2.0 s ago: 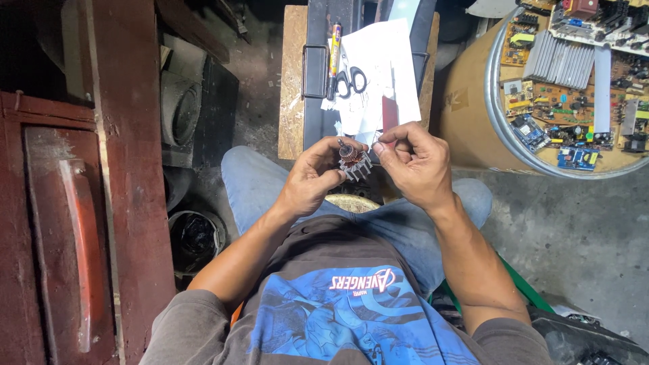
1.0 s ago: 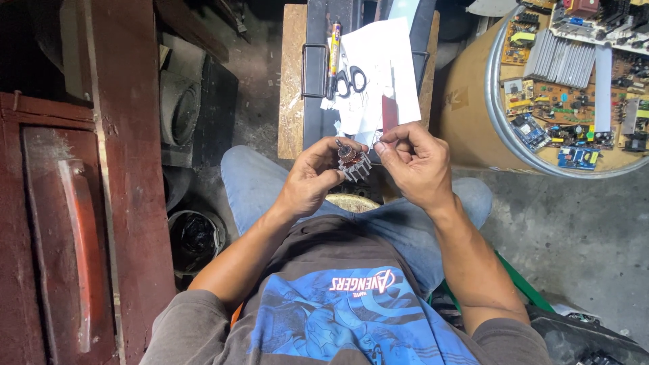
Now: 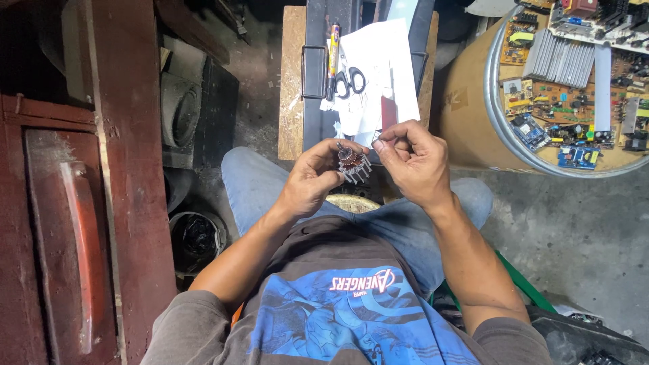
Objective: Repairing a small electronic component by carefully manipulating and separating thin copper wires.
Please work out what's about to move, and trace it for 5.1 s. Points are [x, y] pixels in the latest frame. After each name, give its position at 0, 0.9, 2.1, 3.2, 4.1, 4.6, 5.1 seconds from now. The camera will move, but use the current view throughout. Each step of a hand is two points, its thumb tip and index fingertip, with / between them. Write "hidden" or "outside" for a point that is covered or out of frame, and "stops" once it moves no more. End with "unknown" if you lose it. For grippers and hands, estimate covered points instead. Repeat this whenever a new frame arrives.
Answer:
small motor armature with copper windings: [353, 163] [343, 155] [346, 150] [348, 165] [352, 165] stops
left hand: [343, 180]/[358, 150] [330, 167]/[349, 137] [332, 162]/[354, 136] [346, 155]/[347, 156] [358, 173]/[352, 151] [350, 177]/[355, 146] [349, 178]/[360, 146]
right hand: [378, 143]/[381, 140] [370, 166]/[365, 160] [368, 176]/[363, 170] [360, 158]/[361, 154] [366, 149]/[366, 148] [371, 152]/[373, 151] [377, 145]/[383, 150]

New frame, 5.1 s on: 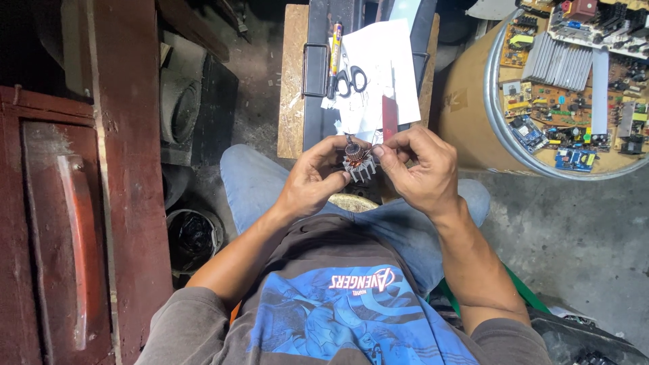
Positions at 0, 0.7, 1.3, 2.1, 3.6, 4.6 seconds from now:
small motor armature with copper windings: [359, 163] [356, 162] [355, 162] [346, 154] [347, 157] [349, 160]
left hand: [350, 177]/[362, 145] [348, 176]/[359, 146] [346, 177]/[357, 148] [332, 167]/[351, 134] [346, 150]/[340, 151] [351, 154]/[347, 153]
right hand: [380, 144]/[385, 148] [380, 145]/[385, 150] [376, 146]/[382, 153] [373, 160]/[369, 155] [363, 158]/[365, 154] [372, 144]/[372, 144]

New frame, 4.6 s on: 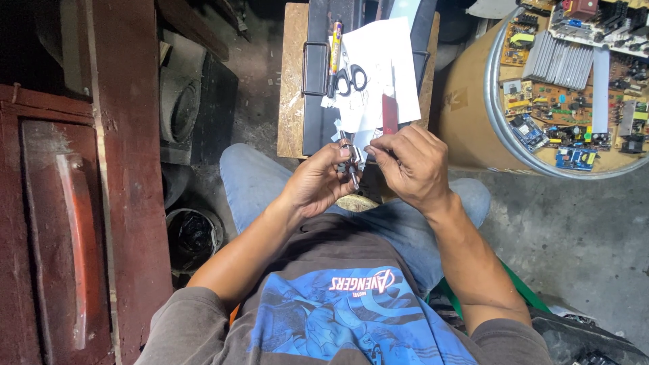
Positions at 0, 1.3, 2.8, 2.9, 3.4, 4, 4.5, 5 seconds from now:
small motor armature with copper windings: [349, 159] [353, 163] [353, 163] [353, 163] [347, 153] [346, 144] [346, 142] [347, 156]
left hand: [350, 153]/[347, 153] [354, 176]/[353, 145] [347, 177]/[355, 148] [346, 177]/[355, 148] [334, 166]/[347, 132] [333, 157]/[352, 125] [334, 150]/[347, 132] [344, 147]/[354, 148]
right hand: [371, 144]/[372, 144] [370, 144]/[380, 147] [374, 145]/[385, 150] [375, 144]/[385, 149] [378, 162]/[371, 155] [374, 162]/[368, 158] [368, 166]/[362, 160] [363, 161]/[361, 156]

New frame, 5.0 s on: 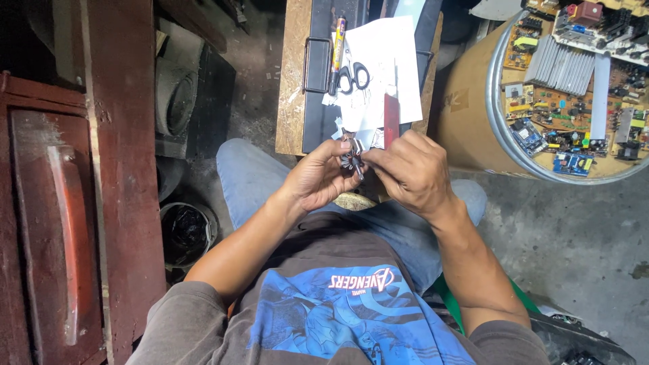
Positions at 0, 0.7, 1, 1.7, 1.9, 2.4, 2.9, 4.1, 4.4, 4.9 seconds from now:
left hand: [348, 146]/[358, 147] [356, 152]/[361, 153] [363, 166]/[359, 147] [353, 174]/[364, 144] [353, 174]/[365, 146] [353, 175]/[364, 147] [350, 177]/[363, 148] [338, 164]/[353, 130] [335, 162]/[351, 127] [335, 160]/[355, 127]
right hand: [369, 161]/[366, 156] [376, 144]/[376, 143] [376, 144]/[377, 142] [380, 141]/[394, 148] [382, 141]/[397, 148] [383, 141]/[397, 149] [379, 146]/[392, 153] [379, 162]/[376, 156] [377, 162]/[370, 155] [374, 166]/[369, 159]

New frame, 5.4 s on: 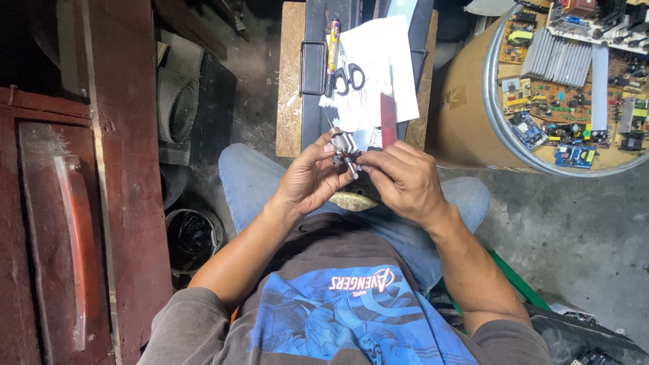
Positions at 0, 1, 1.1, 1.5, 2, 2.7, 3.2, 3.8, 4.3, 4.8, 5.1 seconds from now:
small motor armature with copper windings: [344, 149] [346, 156] [346, 156] [347, 156] [347, 158] [349, 160] [353, 163] stops
left hand: [330, 152]/[340, 134] [347, 151]/[344, 151] [349, 152]/[344, 152] [348, 151]/[345, 151] [348, 154]/[343, 149] [355, 166]/[346, 144] [356, 175]/[353, 141] [352, 178]/[360, 147] [347, 176]/[358, 150] stops
right hand: [365, 162]/[358, 158] [365, 148]/[363, 147] [365, 149]/[364, 147] [367, 147]/[366, 147] [368, 146]/[368, 145] [366, 150]/[365, 150] [371, 147]/[374, 148] [376, 142]/[383, 147] stops

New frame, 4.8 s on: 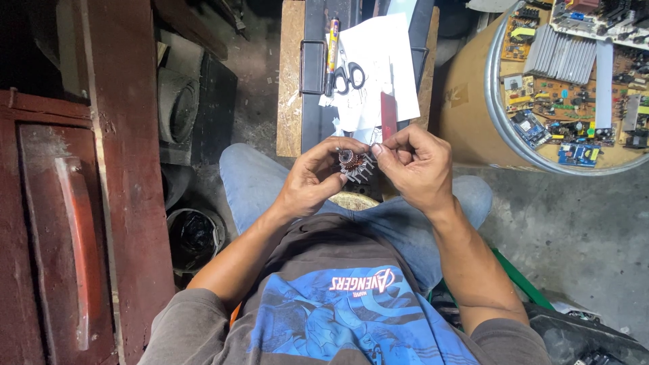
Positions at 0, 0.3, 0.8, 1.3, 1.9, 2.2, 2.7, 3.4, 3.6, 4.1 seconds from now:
small motor armature with copper windings: [354, 164] [354, 163] [354, 162] [342, 150] [342, 144] [339, 137] [343, 138] [343, 142] [346, 143] [350, 142]
left hand: [349, 176]/[358, 150] [347, 176]/[356, 150] [346, 177]/[355, 148] [328, 162]/[344, 126] [328, 156]/[345, 123] [326, 151]/[341, 121] [332, 149]/[339, 127] [336, 151]/[340, 122] [336, 152]/[346, 120] [337, 153]/[350, 124]
right hand: [377, 148]/[383, 152] [379, 146]/[387, 149] [376, 149]/[383, 152] [373, 157]/[368, 152] [371, 164]/[362, 159] [365, 173]/[368, 152] [356, 165]/[352, 148] [359, 162]/[353, 151] [357, 169]/[364, 148] [362, 171]/[364, 152]

